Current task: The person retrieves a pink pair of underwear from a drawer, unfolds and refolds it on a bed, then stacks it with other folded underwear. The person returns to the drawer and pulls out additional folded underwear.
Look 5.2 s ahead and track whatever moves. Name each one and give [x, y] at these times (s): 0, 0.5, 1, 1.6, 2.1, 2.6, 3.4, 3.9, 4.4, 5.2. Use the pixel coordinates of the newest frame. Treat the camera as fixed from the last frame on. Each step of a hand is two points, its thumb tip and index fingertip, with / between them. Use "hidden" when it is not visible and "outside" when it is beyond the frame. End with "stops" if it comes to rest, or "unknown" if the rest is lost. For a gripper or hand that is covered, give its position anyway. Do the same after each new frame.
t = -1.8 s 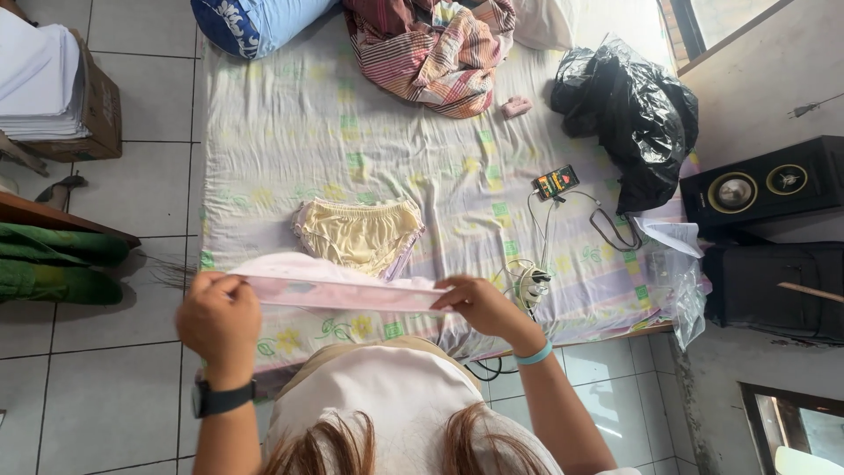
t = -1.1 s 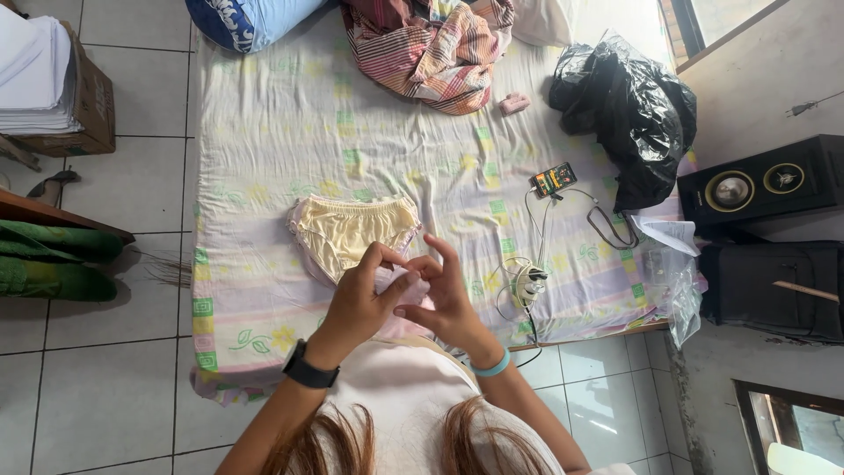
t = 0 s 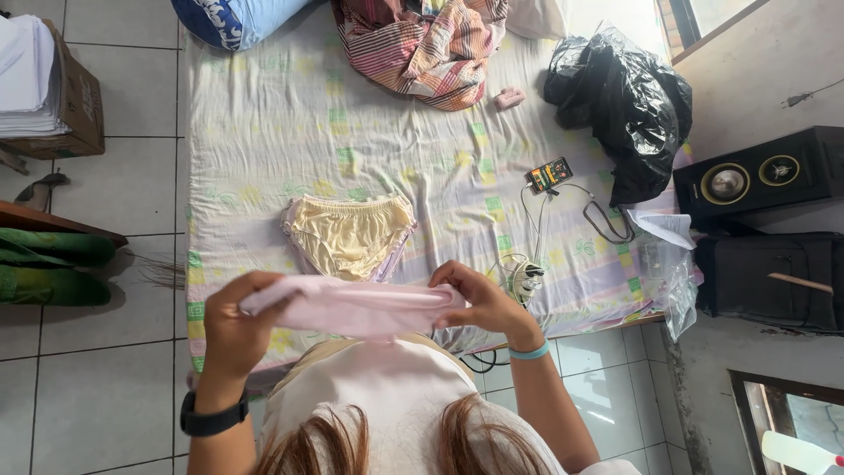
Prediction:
pale pink underwear: [353, 307] [364, 279] [415, 327] [391, 298] [382, 291] [372, 289] [406, 328] [424, 294] [427, 301] [427, 313]
left hand: [301, 291]/[293, 284] [380, 306]/[338, 242] [402, 331]/[384, 328] [368, 326]/[340, 280] [388, 304]/[382, 301] [265, 282]/[288, 273] [400, 319]/[388, 305] [339, 321]/[335, 318] [330, 316]/[305, 312] [397, 336]/[381, 336]
right hand: [431, 330]/[426, 289] [407, 280]/[393, 277] [423, 302]/[425, 296] [425, 276]/[428, 267] [394, 304]/[398, 289] [487, 284]/[483, 289] [409, 296]/[402, 294] [526, 257]/[519, 256] [525, 263]/[529, 266] [478, 269]/[468, 263]

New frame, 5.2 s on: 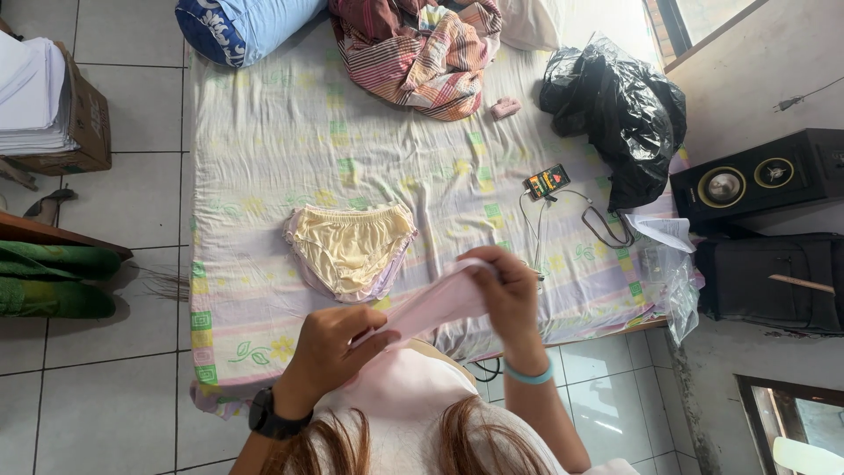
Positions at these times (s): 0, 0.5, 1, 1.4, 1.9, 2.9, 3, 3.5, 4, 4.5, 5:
pale pink underwear: [425, 311] [427, 307] [411, 283] [389, 300] [416, 262] [389, 313] [394, 294] [391, 322] [382, 306] [380, 312] [435, 295]
left hand: [395, 334]/[380, 334] [345, 354]/[340, 340] [337, 314]/[325, 286] [400, 324]/[386, 298] [314, 311]/[315, 295] [300, 337]/[306, 331] [302, 313]/[302, 316] [354, 324]/[373, 323] [370, 306]/[373, 327] [386, 333]/[402, 317] [368, 319]/[371, 308]
right hand: [473, 268]/[464, 263] [534, 252]/[532, 254] [485, 265]/[481, 264] [395, 328]/[381, 297] [545, 237]/[536, 228] [474, 280]/[478, 286] [485, 267]/[480, 276] [421, 289]/[414, 278] [372, 326]/[386, 299] [389, 324]/[392, 314] [507, 267]/[523, 265]

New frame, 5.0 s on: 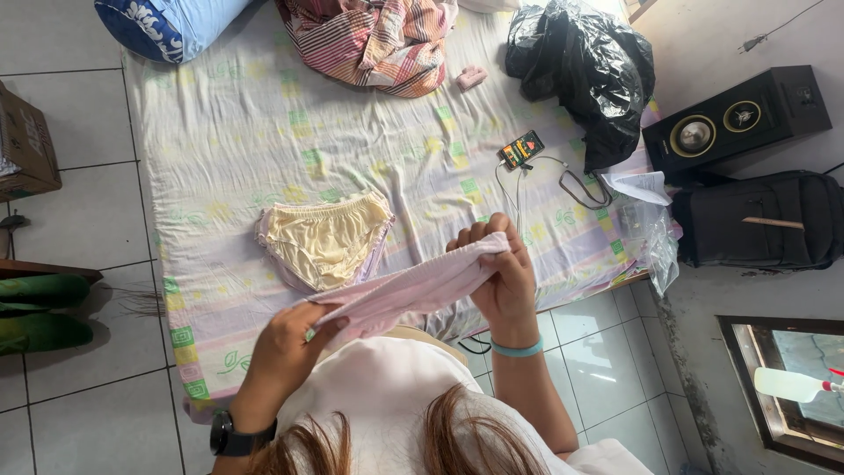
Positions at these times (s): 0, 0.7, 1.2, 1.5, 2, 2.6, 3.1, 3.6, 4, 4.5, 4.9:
pale pink underwear: [409, 290] [362, 289] [345, 252] [339, 307] [335, 247] [338, 280] [251, 313] [311, 290] [270, 294] [285, 278] [310, 287]
left hand: [344, 322]/[347, 309] [268, 312]/[281, 304] [236, 301]/[236, 291] [233, 309]/[237, 301] [252, 292]/[242, 288] [305, 262]/[325, 258] [154, 273]/[175, 273] [285, 285]/[292, 284] [139, 286]/[186, 288] [171, 281]/[190, 258] [194, 285]/[203, 272]
right hand: [478, 254]/[495, 250] [438, 260]/[438, 253] [449, 253]/[442, 249] [408, 306]/[414, 295] [424, 245]/[416, 233] [364, 298]/[360, 283] [415, 262]/[403, 253] [339, 313]/[350, 242] [392, 277]/[382, 279] [426, 244]/[410, 249] [420, 237]/[415, 248]

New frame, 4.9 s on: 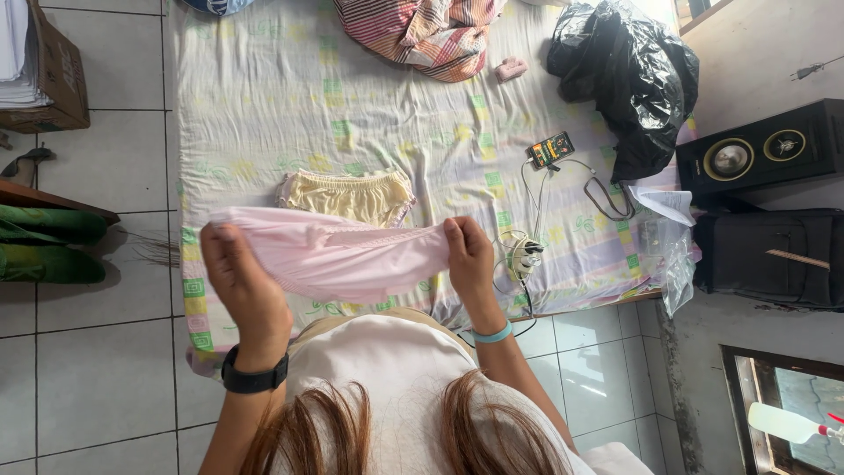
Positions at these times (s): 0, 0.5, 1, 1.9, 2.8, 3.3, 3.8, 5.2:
pale pink underwear: [336, 255] [397, 265] [419, 245] [377, 219] [349, 209] [343, 211] [349, 222] [348, 209]
left hand: [227, 235]/[236, 224] [396, 277]/[377, 265] [330, 291]/[326, 292] [314, 245]/[302, 239] [298, 178]/[296, 170] [295, 187]/[293, 180] [307, 203]/[310, 193] [303, 179]/[302, 174]
right hand: [449, 222]/[442, 232] [409, 247]/[403, 244] [509, 194]/[504, 201] [453, 199]/[454, 204] [395, 184]/[400, 185] [381, 183]/[389, 176] [382, 205]/[389, 175] [388, 184]/[387, 174]

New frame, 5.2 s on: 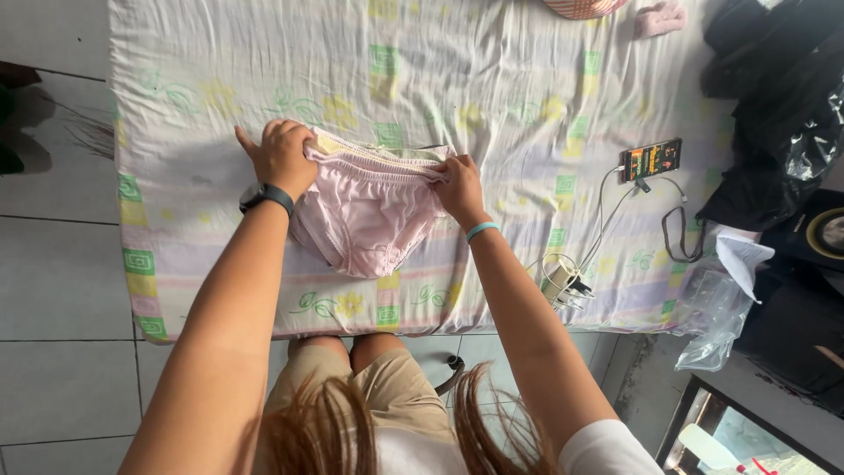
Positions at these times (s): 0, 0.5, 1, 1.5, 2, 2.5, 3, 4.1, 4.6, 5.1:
pale pink underwear: [369, 214] [373, 232] [374, 376] [372, 208] [369, 224] [371, 251] [365, 327] [366, 247] [372, 325] [373, 213]
pale yellow underwear: [372, 158] [376, 182] [366, 328] [373, 153] [370, 193] [373, 242] [359, 323] [368, 228] [367, 316] [378, 167]
pale green underwear: [402, 152] [402, 152] [402, 152] [402, 152] [365, 135] [345, 193] [359, 260] [380, 169] hidden hidden
lavender underwear: hidden hidden [318, 143] [318, 143] [318, 143] [318, 143] [318, 143] [372, 184] [379, 261] hidden
left hand: [311, 154]/[312, 144] [307, 199]/[315, 166] [287, 375]/[323, 351] [307, 155]/[308, 143] [298, 182]/[303, 179] [306, 253]/[303, 244] [274, 316]/[316, 304] [307, 213]/[306, 208] [288, 322]/[309, 296] [329, 158]/[320, 147]
right hand: [433, 184]/[436, 171] [441, 219]/[447, 186] [452, 353]/[442, 326] [431, 172]/[438, 153] [440, 212]/[441, 195] [448, 234]/[436, 216] [435, 343]/[426, 324] [436, 235]/[436, 217] [451, 342]/[439, 312] [437, 197]/[442, 172]

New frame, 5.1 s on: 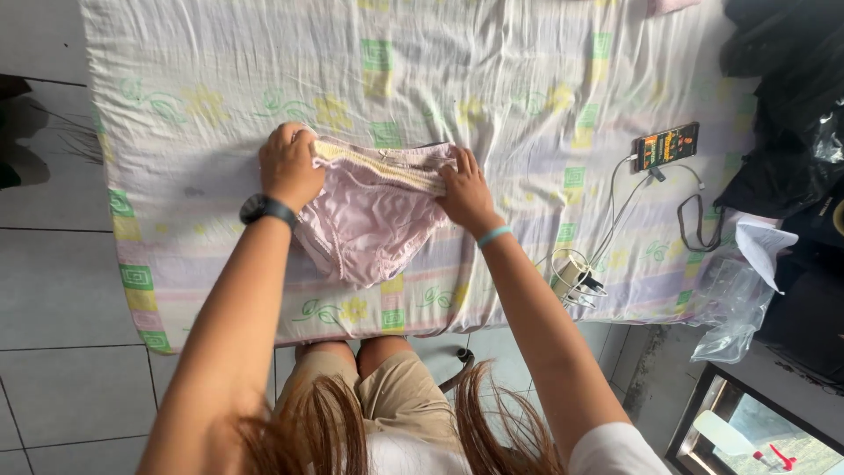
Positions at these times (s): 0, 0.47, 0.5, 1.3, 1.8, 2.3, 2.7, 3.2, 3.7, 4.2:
pale pink underwear: [369, 222] [368, 228] [367, 234] [372, 232] [371, 231] [379, 331] [374, 242] [372, 214] [383, 336] [375, 248]
pale yellow underwear: [376, 168] [372, 181] [372, 187] [375, 183] [372, 178] [385, 310] [377, 198] [373, 161] [383, 317] [380, 208]
lilac-pink underwear: [408, 166] [408, 166] [408, 166] [408, 166] [364, 162] [377, 278] hidden hidden hidden hidden
light pink underwear with gathered waistband: hidden hidden hidden hidden [356, 184] [356, 184] [356, 184] [360, 142] [378, 276] hidden
left hand: [321, 166]/[310, 155] [310, 175]/[305, 161] [310, 178]/[305, 167] [314, 189]/[305, 157] [306, 171]/[305, 164] [311, 345]/[330, 308] [314, 218]/[299, 188] [340, 185]/[319, 151] [328, 362]/[338, 315] [306, 220]/[314, 194]
right hand: [437, 202]/[441, 175] [443, 212]/[442, 193] [444, 216]/[443, 197] [449, 205]/[443, 181] [443, 197]/[439, 183] [467, 315]/[448, 272] [446, 225]/[446, 192] [429, 189]/[432, 145] [468, 301]/[455, 287] [459, 228]/[451, 199]

